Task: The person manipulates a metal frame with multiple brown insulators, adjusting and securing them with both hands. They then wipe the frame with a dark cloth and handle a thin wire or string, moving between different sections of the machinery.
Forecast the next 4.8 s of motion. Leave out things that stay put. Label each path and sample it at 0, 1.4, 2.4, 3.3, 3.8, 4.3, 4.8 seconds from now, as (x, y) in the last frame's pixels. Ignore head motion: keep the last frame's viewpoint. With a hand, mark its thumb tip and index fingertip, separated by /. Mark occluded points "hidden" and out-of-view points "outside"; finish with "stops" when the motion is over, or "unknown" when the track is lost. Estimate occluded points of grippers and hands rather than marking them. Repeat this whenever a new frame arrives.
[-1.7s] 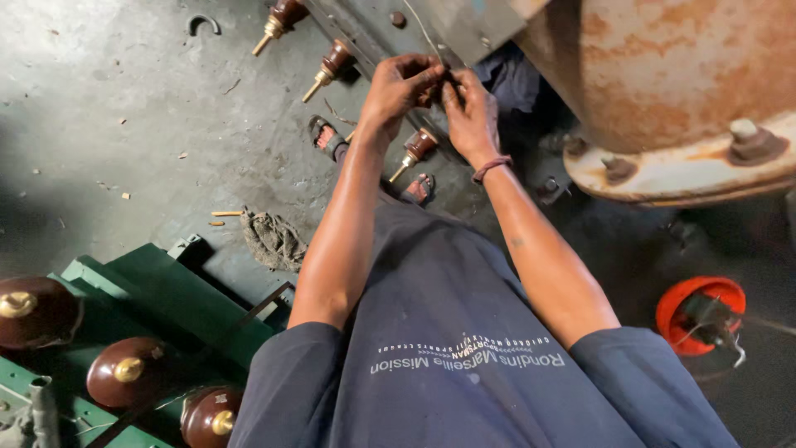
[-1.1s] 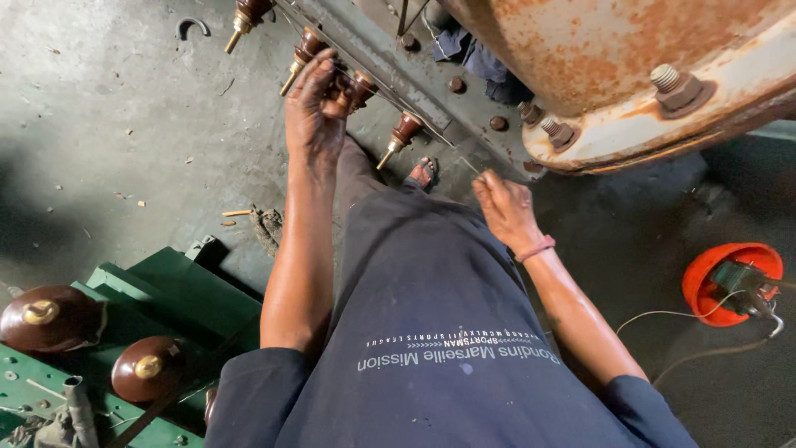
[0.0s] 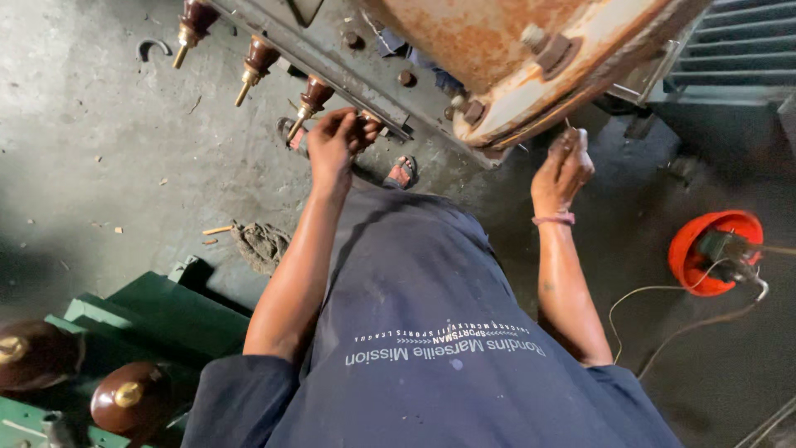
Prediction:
left hand: (348, 115)/(355, 112) (411, 104)/(409, 91) (417, 93)/(417, 73) (404, 100)/(401, 90) (401, 102)/(395, 95) (415, 94)/(418, 80) (421, 90)/(422, 71)
right hand: (566, 139)/(566, 141) (408, 78)/(424, 66) (420, 73)/(432, 55) (406, 69)/(426, 58) (402, 67)/(413, 52) (414, 66)/(441, 64) (423, 70)/(436, 46)

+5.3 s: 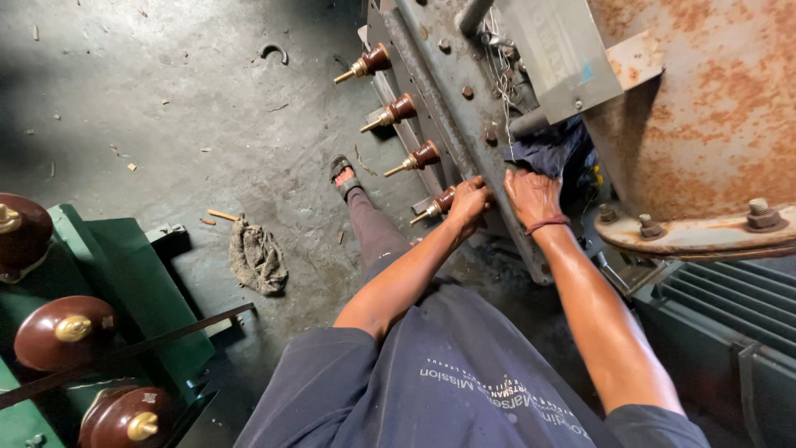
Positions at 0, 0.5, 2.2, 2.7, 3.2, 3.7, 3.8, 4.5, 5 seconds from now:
left hand: (495, 192)/(502, 182) (496, 192)/(502, 179) (531, 148)/(521, 138) (538, 134)/(518, 153) (531, 129)/(516, 151) (531, 128)/(518, 151) (532, 127)/(518, 151) (533, 123)/(519, 138) (535, 132)/(506, 128)
right hand: (508, 172)/(522, 184) (503, 176)/(527, 170) (537, 164)/(560, 165) (538, 161)/(557, 148) (539, 154)/(564, 154) (540, 151)/(563, 151) (540, 149)/(565, 153) (546, 157)/(558, 143) (541, 154)/(555, 138)

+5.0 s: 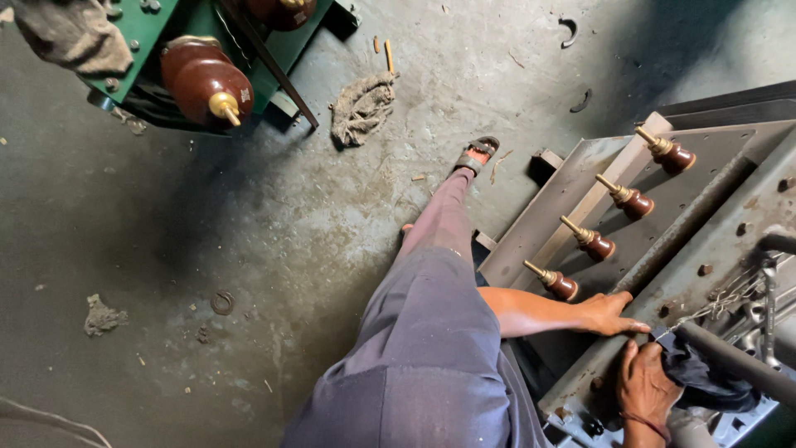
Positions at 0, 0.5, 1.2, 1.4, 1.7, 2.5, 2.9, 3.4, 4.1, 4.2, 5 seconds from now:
left hand: (663, 334)/(636, 299) (668, 335)/(639, 301) (665, 341)/(631, 311) (666, 338)/(631, 313) (664, 338)/(633, 312) (653, 338)/(631, 311) (649, 335)/(624, 314) (652, 336)/(627, 315) (649, 335)/(621, 319) (638, 332)/(610, 315) (602, 312)/(597, 308)
right hand: (630, 343)/(651, 348) (636, 337)/(641, 351) (644, 333)/(638, 358) (639, 334)/(645, 356) (634, 335)/(637, 355) (640, 333)/(639, 351) (627, 335)/(635, 352) (621, 341)/(640, 352) (619, 335)/(629, 348) (617, 333)/(621, 344) (597, 311)/(605, 328)

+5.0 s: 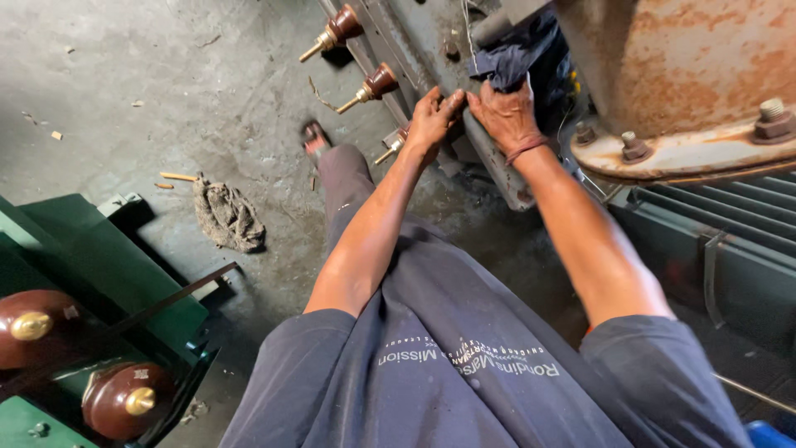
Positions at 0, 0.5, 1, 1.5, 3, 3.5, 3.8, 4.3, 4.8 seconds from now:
thin bent wire: hidden hidden hidden hidden (544, 102) (557, 191) (569, 225) (579, 251) (578, 250)
left hand: (464, 89)/(464, 87) (467, 97)/(469, 98) (465, 96)/(467, 99) (465, 104)/(457, 103) (457, 189)/(456, 184) (553, 212)/(550, 195) (556, 239)/(555, 222) (576, 262)/(578, 249) (559, 252)/(562, 242)
right hand: (465, 91)/(485, 88) (475, 114)/(494, 96) (472, 118)/(496, 106) (475, 104)/(492, 119) (530, 113)/(537, 116) (569, 171)/(557, 184) (609, 211)/(585, 217) (627, 211)/(611, 237) (644, 225)/(607, 253)

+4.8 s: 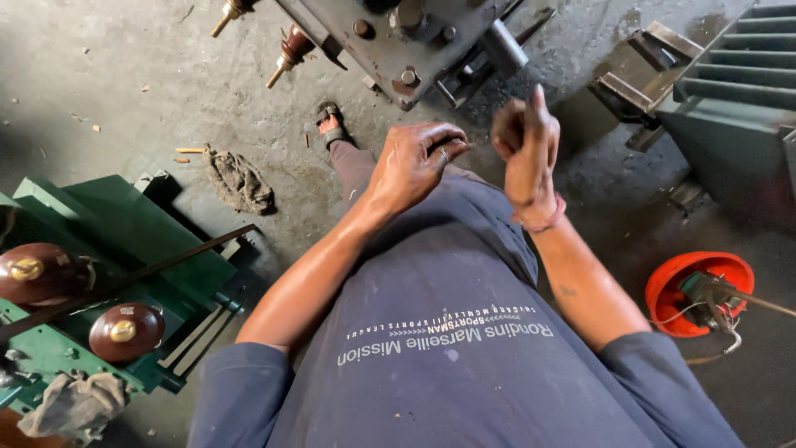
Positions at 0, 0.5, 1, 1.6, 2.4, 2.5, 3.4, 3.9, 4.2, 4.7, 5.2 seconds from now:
thin bent wire: (475, 147) (453, 174) (433, 130) (480, 178) (522, 140) (561, 140) (569, 195) hidden hidden hidden hidden
left hand: (457, 154)/(460, 141) (448, 154)/(456, 161) (435, 127)/(446, 137) (460, 151)/(467, 142) (374, 72)/(380, 62) (374, 53)/(377, 40) (423, 78)/(430, 73) (389, 58)/(392, 51) (384, 44)/(383, 31) (373, 55)/(371, 42) (354, 64)/(351, 50)
right hand: (541, 95)/(516, 146) (494, 165)/(497, 191) (477, 184)/(470, 182) (492, 181)/(509, 198) (540, 138)/(545, 171) (570, 139)/(577, 172) (568, 242)/(565, 263) (528, 289)/(531, 313) (503, 112)/(498, 107) (454, 47)/(449, 28) (475, 3)/outside

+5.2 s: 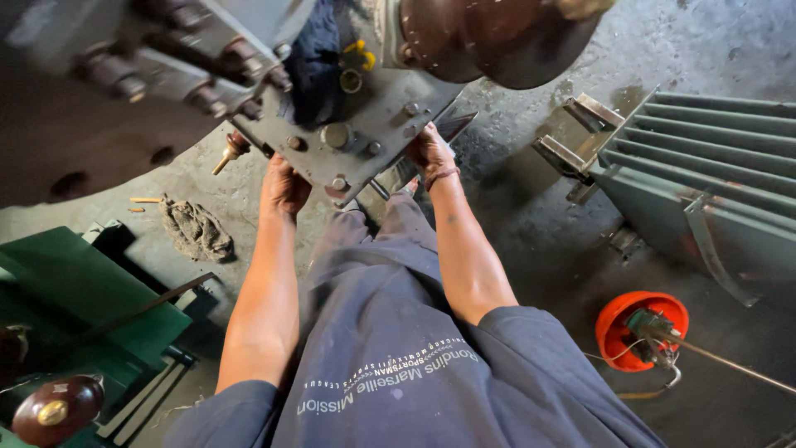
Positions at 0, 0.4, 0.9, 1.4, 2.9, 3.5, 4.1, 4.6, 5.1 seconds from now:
left hand: (301, 148)/(297, 135) (298, 153)/(292, 139) (311, 144)/(308, 134) (324, 142)/(323, 130) (323, 121)/(328, 109) (330, 104)/(335, 95) (326, 104)/(332, 93) (323, 118)/(331, 111) (315, 132)/(323, 126)
right hand: (408, 103)/(399, 91) (477, 54)/(466, 76) (480, 32)/(472, 33) (446, 95)/(433, 100) (320, 120)/(321, 94) (328, 112)/(339, 94) (324, 114)/(335, 98) (327, 121)/(331, 100) (314, 136)/(314, 114)

